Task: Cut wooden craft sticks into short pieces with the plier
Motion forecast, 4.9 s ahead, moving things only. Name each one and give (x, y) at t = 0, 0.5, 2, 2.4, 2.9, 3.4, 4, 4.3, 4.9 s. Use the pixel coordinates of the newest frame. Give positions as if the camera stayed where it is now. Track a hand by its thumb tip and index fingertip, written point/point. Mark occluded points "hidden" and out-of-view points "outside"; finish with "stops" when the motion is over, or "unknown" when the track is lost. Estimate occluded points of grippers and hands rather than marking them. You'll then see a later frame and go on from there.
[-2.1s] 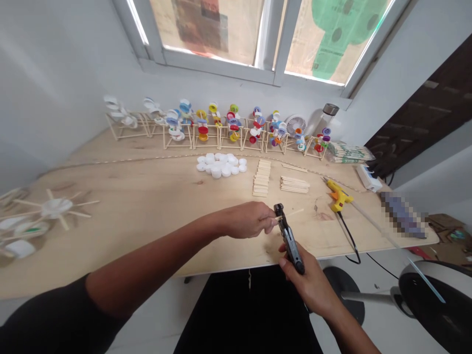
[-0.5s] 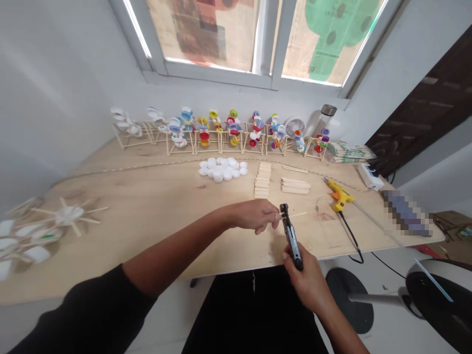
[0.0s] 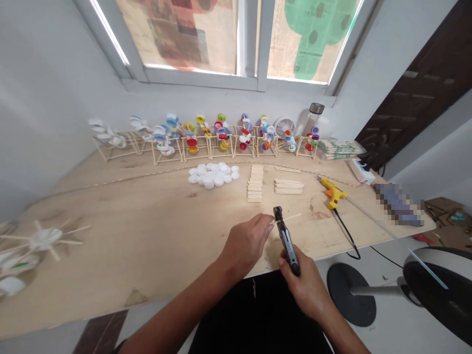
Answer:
black cutting pliers: (286, 241) (283, 242) (278, 248) (277, 256) (276, 259) (274, 258) (271, 253) stops
thin wooden stick: (284, 219) (282, 220) (272, 226) (275, 232) (275, 235) (271, 234) stops
left hand: (271, 227)/(274, 227) (265, 228)/(270, 225) (264, 234)/(264, 234) (263, 241)/(265, 237) (262, 244)/(266, 246) (262, 239)/(257, 250) (259, 237)/(263, 236) (259, 238)/(262, 245) (260, 242)/(265, 240)
right hand: (281, 259)/(282, 265) (280, 261)/(281, 265) (273, 267)/(276, 275) (275, 276)/(277, 281) (276, 279)/(277, 279) (274, 277)/(275, 276) (272, 269)/(274, 274) (273, 274)/(275, 277) (273, 273)/(276, 277)

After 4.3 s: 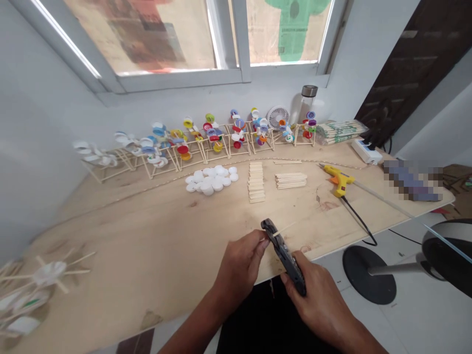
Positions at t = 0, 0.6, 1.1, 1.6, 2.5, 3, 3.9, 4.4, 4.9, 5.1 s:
black cutting pliers: (284, 256) (284, 254) (286, 256) (287, 258) (287, 254) (285, 253) (282, 245) stops
left hand: (266, 243)/(270, 250) (268, 246)/(273, 243) (269, 244)/(273, 246) (271, 245)/(271, 259) (271, 243)/(271, 252) (268, 241)/(268, 255) (264, 237)/(268, 235) (268, 237)/(269, 248) (267, 241)/(272, 237) (267, 239)/(268, 253)
right hand: (287, 276)/(289, 279) (286, 275)/(290, 279) (286, 275)/(290, 281) (290, 281)/(292, 282) (289, 274)/(294, 280) (289, 275)/(293, 278) (284, 267)/(290, 273) (287, 270)/(292, 272) (286, 266)/(288, 267) (288, 270)/(291, 270)

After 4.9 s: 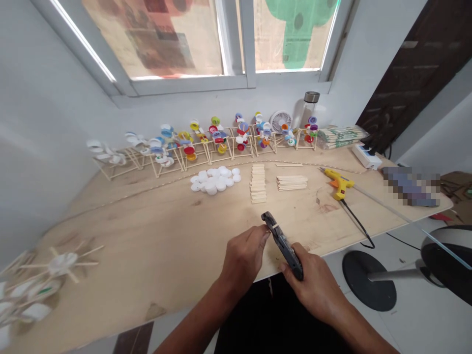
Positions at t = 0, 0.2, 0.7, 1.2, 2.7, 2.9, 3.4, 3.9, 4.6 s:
black cutting pliers: (282, 245) (284, 247) (284, 243) (287, 248) (311, 230) stops
thin wooden stick: (274, 226) (276, 229) (276, 226) (279, 229) (276, 216) (275, 212) (272, 212) (262, 202) (260, 203)
short wooden stick piece: hidden hidden hidden hidden (260, 224) (271, 213) hidden hidden hidden
left hand: (268, 238)/(273, 235) (268, 236)/(269, 249) (269, 237)/(273, 235) (271, 234)/(269, 249) (265, 222)/(267, 225) (272, 215)/(272, 216) (270, 216)/(271, 217) (259, 208)/(261, 205) (248, 207)/(249, 207)
right hand: (286, 264)/(287, 264) (288, 268)/(290, 267) (288, 263)/(291, 265) (290, 267)/(293, 269) (302, 251)/(304, 255) (304, 248)/(305, 251) stops

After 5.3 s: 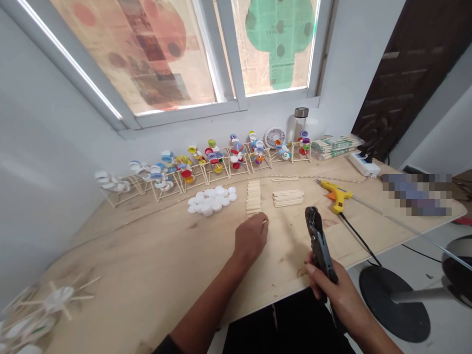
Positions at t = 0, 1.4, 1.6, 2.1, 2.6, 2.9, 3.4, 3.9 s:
black cutting pliers: (322, 250) (328, 249) (319, 247) (308, 251) (296, 252) (296, 252) (298, 251) (300, 251)
short wooden stick piece: (264, 222) (286, 251) (286, 271) (276, 275) (266, 280) (270, 282) (273, 285) (274, 282)
thin wooden stick: hidden (298, 245) (298, 268) (286, 275) (274, 282) stops
left hand: (264, 223)/(266, 223) (297, 254)/(294, 258) (301, 279)/(294, 281) (263, 273)/(272, 267) (271, 284)/(283, 295) (274, 287)/(286, 299) (275, 287)/(287, 303) (278, 286)/(284, 303)
right hand: (307, 263)/(306, 266) (313, 257)/(309, 251) (300, 257)/(301, 257) (288, 262)/(292, 259) (277, 268)/(280, 267) (277, 269)/(280, 270) (279, 268)/(283, 272) (280, 265)/(283, 266)

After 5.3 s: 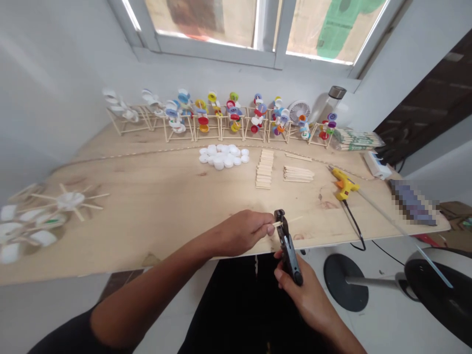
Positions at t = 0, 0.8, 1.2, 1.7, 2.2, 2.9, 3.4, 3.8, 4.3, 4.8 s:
short wooden stick piece: (274, 225) (273, 227) (274, 229) (274, 227) (273, 225) (255, 212) (262, 223) (264, 227) hidden hidden
left hand: (271, 226)/(271, 239) (272, 228)/(270, 242) (276, 230)/(273, 244) (277, 230)/(273, 242) (275, 227)/(273, 238) (260, 218)/(263, 219) (275, 232)/(268, 234) (273, 232)/(274, 235) (270, 232)/(271, 234) (267, 229)/(270, 228)
right hand: (278, 272)/(275, 261) (277, 267)/(277, 264) (278, 267)/(280, 268) (279, 264)/(283, 268) (278, 259)/(277, 256) (277, 258)/(279, 266) (274, 264)/(275, 269) (274, 268)/(276, 273) (274, 268)/(274, 270) (270, 270)/(274, 274)

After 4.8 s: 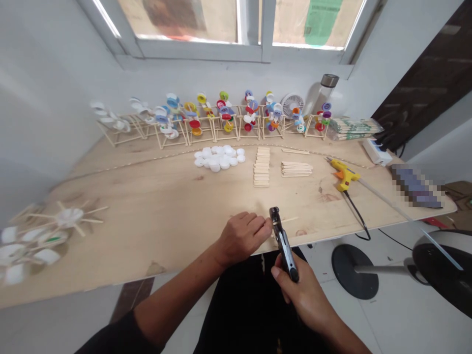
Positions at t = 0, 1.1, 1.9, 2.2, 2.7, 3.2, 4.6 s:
thin wooden stick: (280, 222) (280, 226) (281, 228) (281, 228) (282, 229) (284, 229) (285, 232)
left hand: (267, 227)/(270, 226) (268, 233)/(269, 228) (270, 236)/(271, 231) (270, 236)/(270, 232) (271, 237)/(272, 237) (273, 235)/(273, 240) (270, 238)/(275, 239)
right hand: (274, 269)/(277, 272) (278, 270)/(278, 266) (279, 276)/(279, 271) (281, 278)/(280, 271) (283, 273)/(283, 266) (284, 269)/(283, 254) (282, 267)/(283, 262)

